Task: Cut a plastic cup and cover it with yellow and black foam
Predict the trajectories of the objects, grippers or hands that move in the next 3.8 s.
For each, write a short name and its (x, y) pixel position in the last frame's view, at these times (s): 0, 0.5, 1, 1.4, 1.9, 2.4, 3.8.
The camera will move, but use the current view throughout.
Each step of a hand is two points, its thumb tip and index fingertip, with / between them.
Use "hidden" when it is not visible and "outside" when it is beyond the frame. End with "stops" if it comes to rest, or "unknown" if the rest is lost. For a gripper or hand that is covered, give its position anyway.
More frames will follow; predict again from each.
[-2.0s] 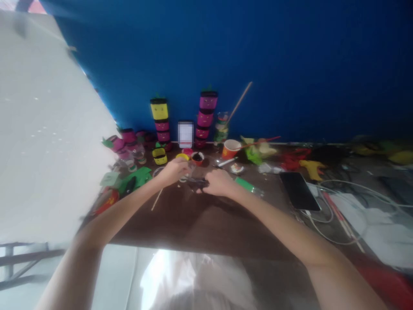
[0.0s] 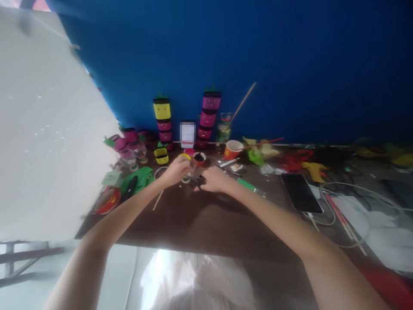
clear plastic cup: (187, 176) (187, 175) (187, 175) (186, 175) (186, 175) (189, 178) (201, 173)
black-handled scissors: (197, 180) (197, 181) (195, 182) (195, 181) (195, 183) (200, 185) (214, 181)
left hand: (191, 168)/(189, 172) (190, 167)/(187, 171) (189, 166)/(184, 169) (188, 166)/(183, 169) (188, 166)/(182, 169) (193, 171)/(188, 174) (205, 169)/(199, 174)
right hand: (196, 189)/(206, 181) (197, 188)/(206, 183) (194, 190)/(205, 183) (191, 190)/(205, 184) (192, 191)/(203, 184) (199, 193)/(208, 187) (214, 189)/(222, 180)

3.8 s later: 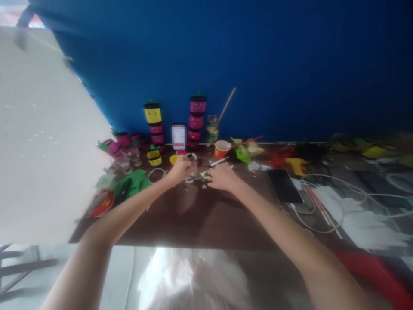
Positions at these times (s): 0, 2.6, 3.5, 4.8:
black-handled scissors: (203, 178) (222, 170) (212, 177) (212, 183)
left hand: (194, 168)/(189, 173) (187, 168)/(185, 171) (189, 172)/(188, 173) (182, 171)/(177, 174)
right hand: (204, 186)/(211, 177) (221, 176)/(228, 171) (208, 181)/(220, 181) (210, 187)/(223, 187)

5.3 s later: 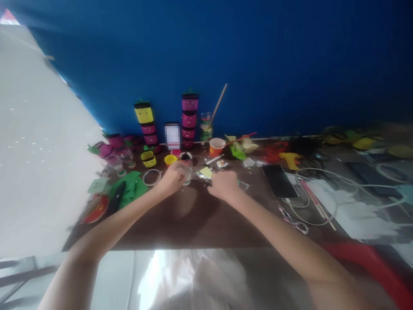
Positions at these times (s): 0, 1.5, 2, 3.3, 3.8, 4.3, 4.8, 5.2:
clear plastic cup: (185, 172) (186, 174) (187, 175) (187, 176) (189, 177) (193, 181) stops
left hand: (186, 175)/(183, 180) (184, 182)/(182, 181) (185, 182)/(182, 181) (188, 180)/(189, 175) (190, 183)/(190, 176) (193, 189)/(193, 181) (192, 187)/(193, 179) (192, 191)/(189, 190)
right hand: (209, 185)/(214, 181) (202, 180)/(212, 179) (205, 181)/(214, 178) (203, 184)/(212, 182) (205, 186)/(215, 183) (206, 188)/(219, 185) stops

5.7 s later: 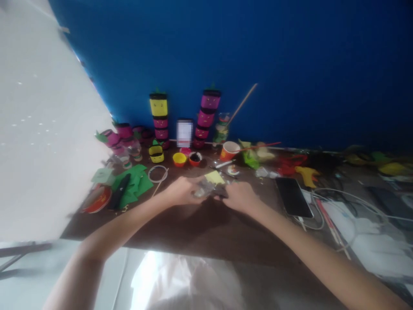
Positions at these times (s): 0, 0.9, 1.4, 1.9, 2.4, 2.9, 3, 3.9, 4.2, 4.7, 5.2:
clear plastic cup: (203, 188) (203, 187) (202, 188) (201, 188) (200, 188) (201, 192) (201, 192) (199, 191) (198, 192) (197, 180) (195, 182)
left hand: (202, 198)/(198, 196) (200, 198)/(197, 195) (198, 198)/(199, 194) (196, 198)/(196, 196) (194, 197)/(192, 196) (193, 199)/(187, 199) (192, 199)/(186, 199) (188, 197)/(181, 196) (188, 199)/(184, 198) (200, 194)/(195, 185) (195, 180)/(192, 184)
right hand: (216, 196)/(229, 194) (216, 195)/(230, 193) (219, 196)/(230, 195) (216, 197)/(231, 195) (214, 196)/(228, 196) (222, 195)/(231, 193) (223, 196)/(231, 194) (218, 197)/(230, 195) (221, 195)/(230, 192) (220, 193)/(230, 195) (212, 194)/(221, 195)

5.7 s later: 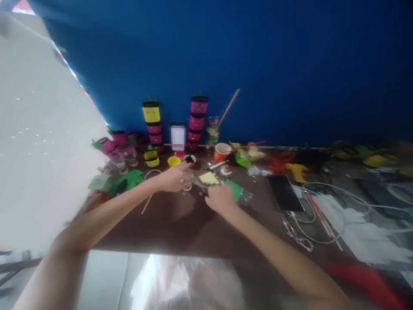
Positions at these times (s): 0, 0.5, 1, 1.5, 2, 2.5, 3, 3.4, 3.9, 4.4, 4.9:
clear plastic cup: (187, 181) (187, 183) (184, 174) (185, 184) (181, 185) (182, 185) (182, 185) (182, 185) (182, 186) (180, 187) (179, 187)
black-handled scissors: (203, 188) (205, 188) (214, 193) (215, 193) (204, 192) (205, 191) (206, 187) (202, 183) (200, 184) (196, 186) (196, 185)
left hand: (188, 183)/(184, 187) (187, 183)/(185, 188) (183, 179)/(178, 184) (177, 181)/(177, 184) (177, 189)/(179, 183) (176, 185)/(177, 186) (178, 185)/(181, 188) (179, 184)/(182, 188) (184, 186)/(184, 188) (185, 185)/(187, 188) (182, 182)/(184, 186)
right hand: (206, 194)/(211, 194) (211, 194)/(214, 194) (213, 204)/(224, 199) (214, 203)/(224, 201) (205, 198)/(215, 194) (207, 196)/(216, 190) (208, 194)/(216, 187) (204, 193)/(210, 182) (201, 191)/(207, 181) (196, 196)/(205, 184) (199, 190)/(205, 182)

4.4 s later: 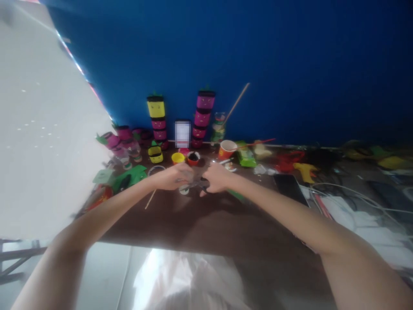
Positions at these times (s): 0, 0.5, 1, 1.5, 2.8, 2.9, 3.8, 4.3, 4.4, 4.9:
clear plastic cup: (185, 183) (183, 183) (184, 183) (183, 182) (191, 177) (190, 177) (186, 177) stops
left hand: (190, 182)/(191, 185) (186, 179)/(188, 183) (187, 178)/(189, 182) (184, 177)/(186, 181) (196, 173)/(194, 179) (196, 173)/(194, 177) (193, 172)/(193, 174) stops
right hand: (200, 193)/(209, 181) (203, 187)/(210, 179) (200, 194)/(210, 183) (195, 193)/(205, 181) (206, 189)/(212, 186) (207, 188)/(212, 185) (198, 190)/(210, 183) (200, 188)/(207, 185) (200, 189)/(208, 184) (193, 189)/(203, 180)

